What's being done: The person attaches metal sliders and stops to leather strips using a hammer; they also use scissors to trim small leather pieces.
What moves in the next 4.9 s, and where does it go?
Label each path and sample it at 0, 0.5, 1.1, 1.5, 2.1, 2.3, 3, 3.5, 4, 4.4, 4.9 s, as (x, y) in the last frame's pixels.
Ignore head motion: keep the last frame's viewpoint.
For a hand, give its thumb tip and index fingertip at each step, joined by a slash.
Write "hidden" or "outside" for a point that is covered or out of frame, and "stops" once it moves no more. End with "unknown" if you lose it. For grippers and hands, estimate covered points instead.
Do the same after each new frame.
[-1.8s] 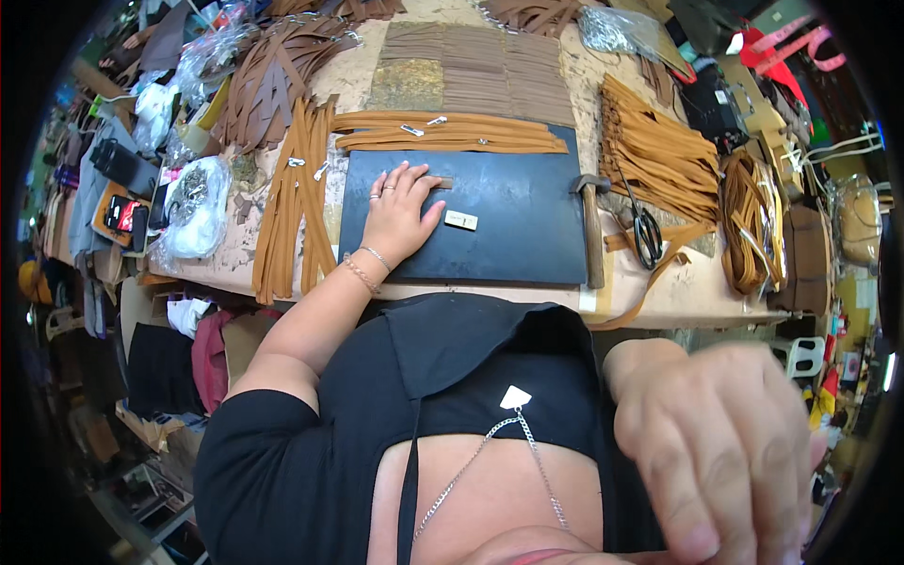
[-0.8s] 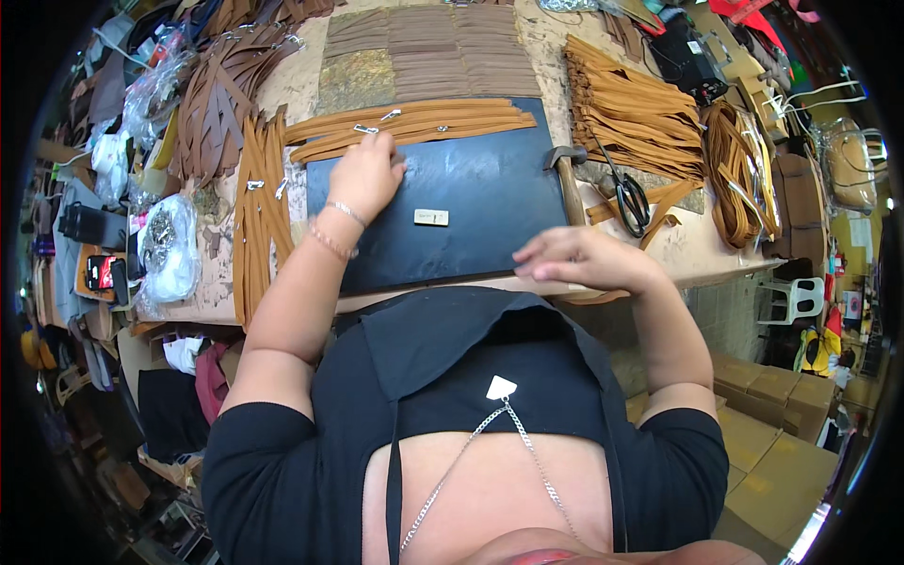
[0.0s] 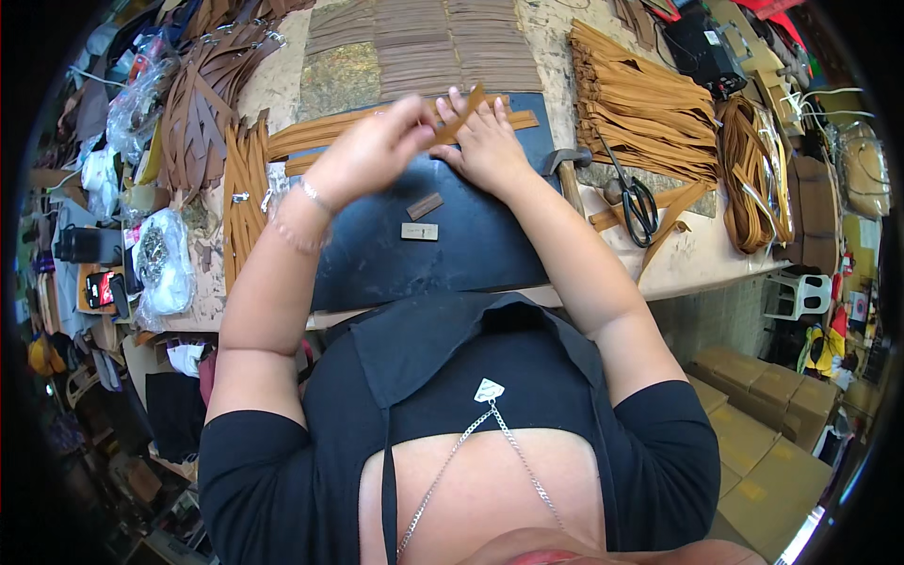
tan zipper strip with metal slider: (379, 158) (396, 282) (391, 253) (391, 253) (391, 253) (391, 253) (391, 253) (391, 253) (391, 253) (376, 249) (360, 249)
small pale rectangular block: (420, 232) (420, 232) (407, 231) (412, 232) (426, 227) (429, 234) (454, 211) (474, 193) stops
small brown leather tab: (424, 205) (424, 205) (424, 205) (424, 205) (424, 205) (424, 205) (424, 205) (423, 213) (459, 213) (488, 198) (491, 203)
small brown leather tab: hidden hidden hidden hidden hidden hidden hidden hidden (432, 213) (400, 199) (400, 199)
left hand: (423, 142)/(419, 137) (374, 282)/(367, 275) (400, 234)/(389, 215) (411, 234)/(406, 218) (427, 234)/(414, 232) (430, 243)/(418, 239) (364, 199)/(359, 192) (423, 218)/(420, 199) (425, 209)/(431, 203) (459, 234)/(470, 214) (470, 223)/(464, 212)
right hand: (430, 154)/(435, 112) (459, 270)/(442, 251) (428, 227)/(421, 210) (428, 232)/(422, 212) (431, 225)/(433, 209) (435, 230)/(428, 209) (463, 184)/(452, 167) (432, 218)/(434, 205) (461, 211)/(472, 191) (495, 191)/(512, 178) (495, 200)/(509, 180)

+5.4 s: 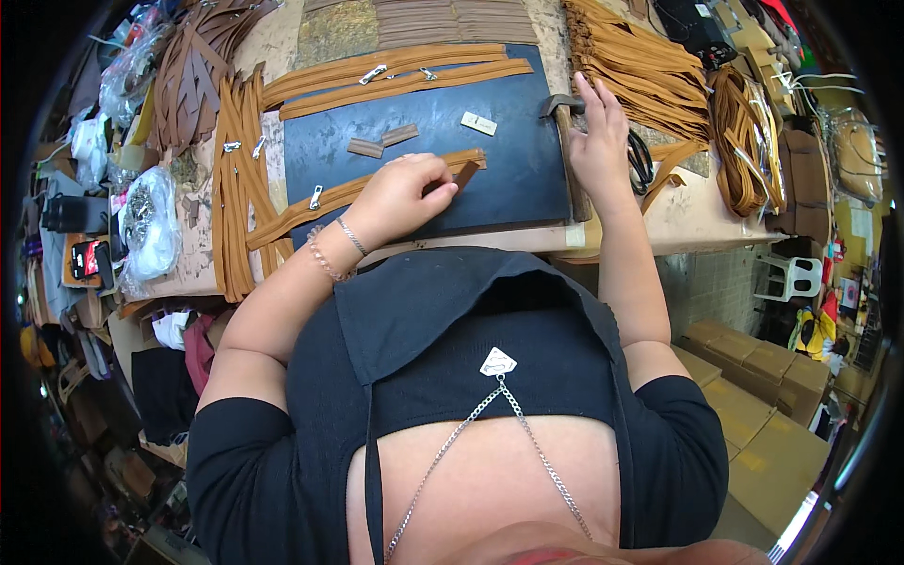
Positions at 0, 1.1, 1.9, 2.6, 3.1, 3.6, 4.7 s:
small brown leather tab: (465, 175) (493, 158) (489, 160) (488, 157) (489, 152) (483, 156) (485, 166)
left hand: (452, 187)/(441, 185) outside/(542, 544) (463, 298)/(512, 263) (455, 204)/(465, 171) (458, 205)/(464, 172) (455, 202)/(465, 174) (451, 163)/(452, 152)
right hand: (573, 116)/(581, 80) (507, 160)/(500, 151) (505, 164)/(495, 153) (499, 152)/(498, 144) (492, 148)/(495, 144) (484, 154)/(492, 148) (492, 168)/(489, 161)

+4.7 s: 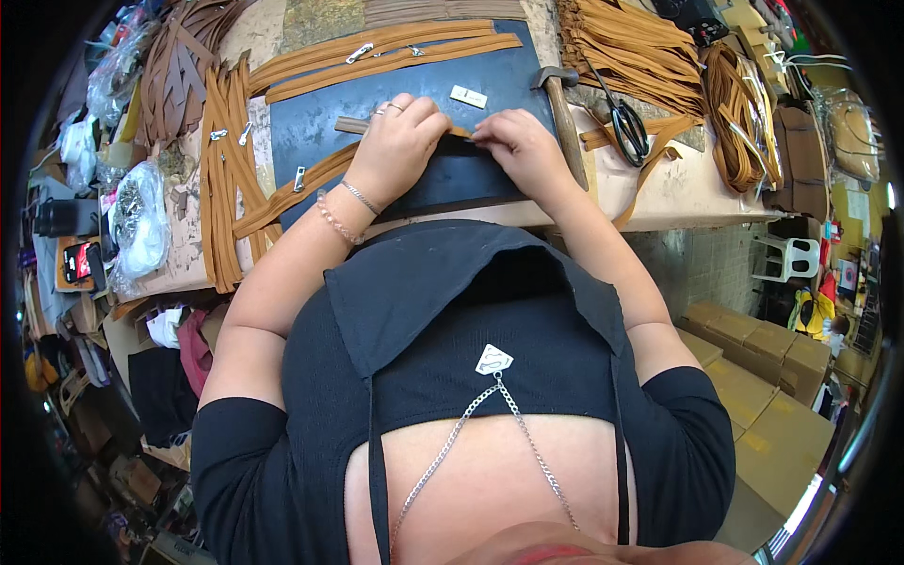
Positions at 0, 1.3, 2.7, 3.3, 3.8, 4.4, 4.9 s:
small brown leather tab: (476, 138) (463, 140) (460, 141) (459, 144) (458, 143) (456, 144) (468, 140)
left hand: (442, 138)/(442, 127) (444, 148)/(448, 134) (434, 151)/(445, 143) (438, 148)/(441, 142) (441, 147)/(442, 141) (439, 147)/(444, 141) (433, 150)/(453, 142)
right hand: (484, 142)/(480, 135) (466, 146)/(468, 136) (471, 138)/(461, 129) (469, 144)/(472, 137) (466, 144)/(467, 128) (464, 146)/(467, 140) (484, 138)/(474, 127)

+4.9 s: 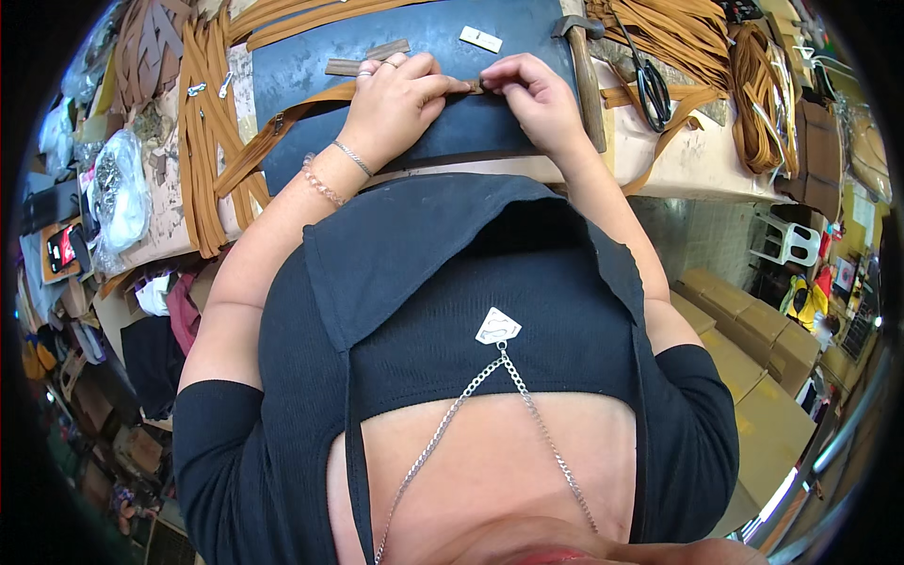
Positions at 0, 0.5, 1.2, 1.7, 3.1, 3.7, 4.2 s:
wooden-handled hammer: (585, 76) (585, 76) (585, 76) (585, 76) (585, 76) (588, 69) (515, 126)
left hand: (437, 95)/(460, 87) (445, 94)/(449, 87) (445, 96)/(453, 90) (444, 100)/(458, 93) (464, 92)/(453, 87) (455, 100)/(469, 91) (449, 92)/(437, 83)
right hand: (495, 84)/(484, 72) (481, 92)/(480, 83) (471, 90)/(472, 76) (487, 84)/(479, 75) (483, 93)/(489, 85) (581, 83)/(604, 54) (524, 154)/(527, 104)

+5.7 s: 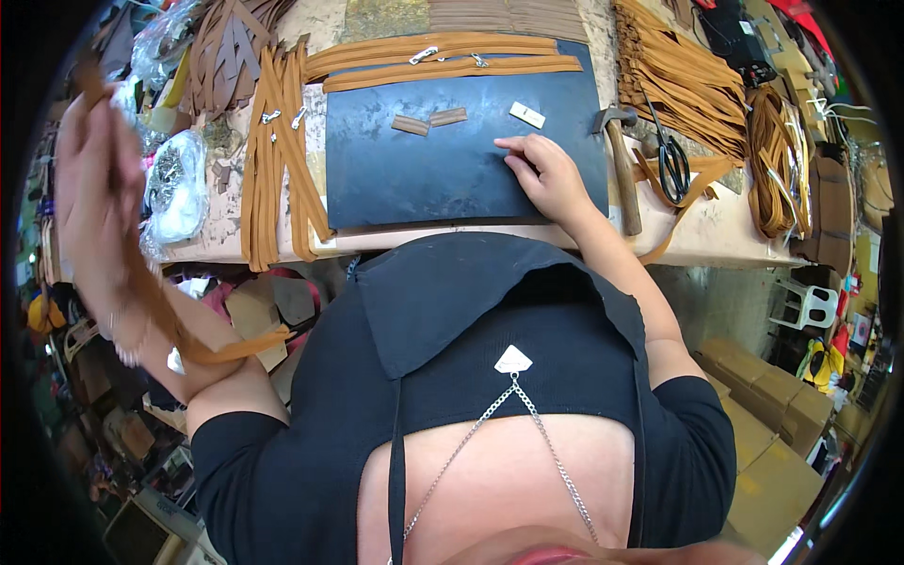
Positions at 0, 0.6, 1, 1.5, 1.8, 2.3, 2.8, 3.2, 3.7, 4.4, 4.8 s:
tan zipper strip with metal slider: (452, 68) (452, 77) (403, 146) (410, 177) (401, 166) (402, 164) (398, 163) (398, 156) (398, 170) stops
small brown leather tab: (448, 116) (448, 116) (448, 116) (460, 121) (531, 113) (531, 157) (527, 157) (532, 153) (526, 167) stops
left hand: (119, 112)/(134, 80) (409, 92)/(406, 80) (345, 145)/(333, 142) (415, 157)/(409, 152) (489, 187)/(500, 171) (495, 178)/(513, 163) (495, 177)/(513, 162) (501, 154)/(513, 135) (506, 171)/(492, 167) (508, 170)/(510, 158) (504, 171)/(508, 163)
right hand: (509, 159)/(501, 143) (533, 82)/(527, 73) (496, 144)/(488, 139) (469, 127)/(459, 111) (536, 113)/(529, 107) (531, 153)/(536, 151) (530, 153)/(538, 145) (548, 161)/(544, 150) (530, 174)/(530, 167) (525, 168)/(532, 163) (526, 168)/(525, 158)

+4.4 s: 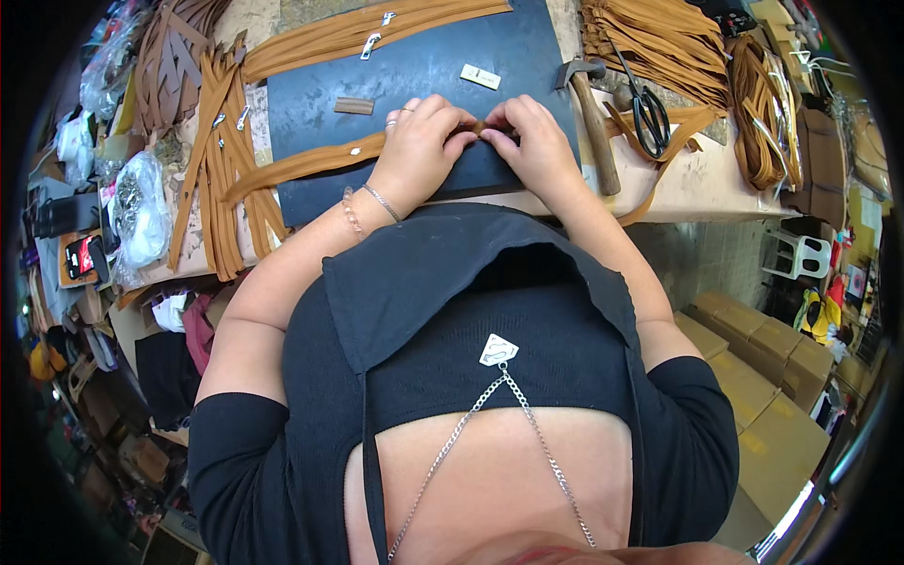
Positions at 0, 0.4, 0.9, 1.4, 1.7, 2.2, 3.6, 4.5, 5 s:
wooden-handled hammer: (590, 117) (590, 117) (590, 117) (590, 117) (590, 117) (590, 117) (590, 117) (586, 104) (594, 164)
small brown leather tab: (479, 130) (476, 131) (480, 132) (489, 132) (482, 131) (484, 129) (476, 132) (485, 132) (500, 140)
left hand: (468, 136)/(469, 124) (463, 138)/(467, 130) (454, 141)/(470, 131) (450, 142)/(477, 134) (448, 141)/(467, 135) (452, 139)/(465, 134) (453, 141)/(462, 136) (473, 137)/(468, 137) (459, 137)/(453, 131)
right hand: (487, 133)/(494, 127) (488, 133)/(486, 122) (492, 140)/(491, 133) (497, 132)/(498, 121) (495, 129)/(489, 120) (486, 135)/(486, 123) (490, 133)/(492, 129) (566, 125)/(575, 108) (566, 191)/(581, 143)

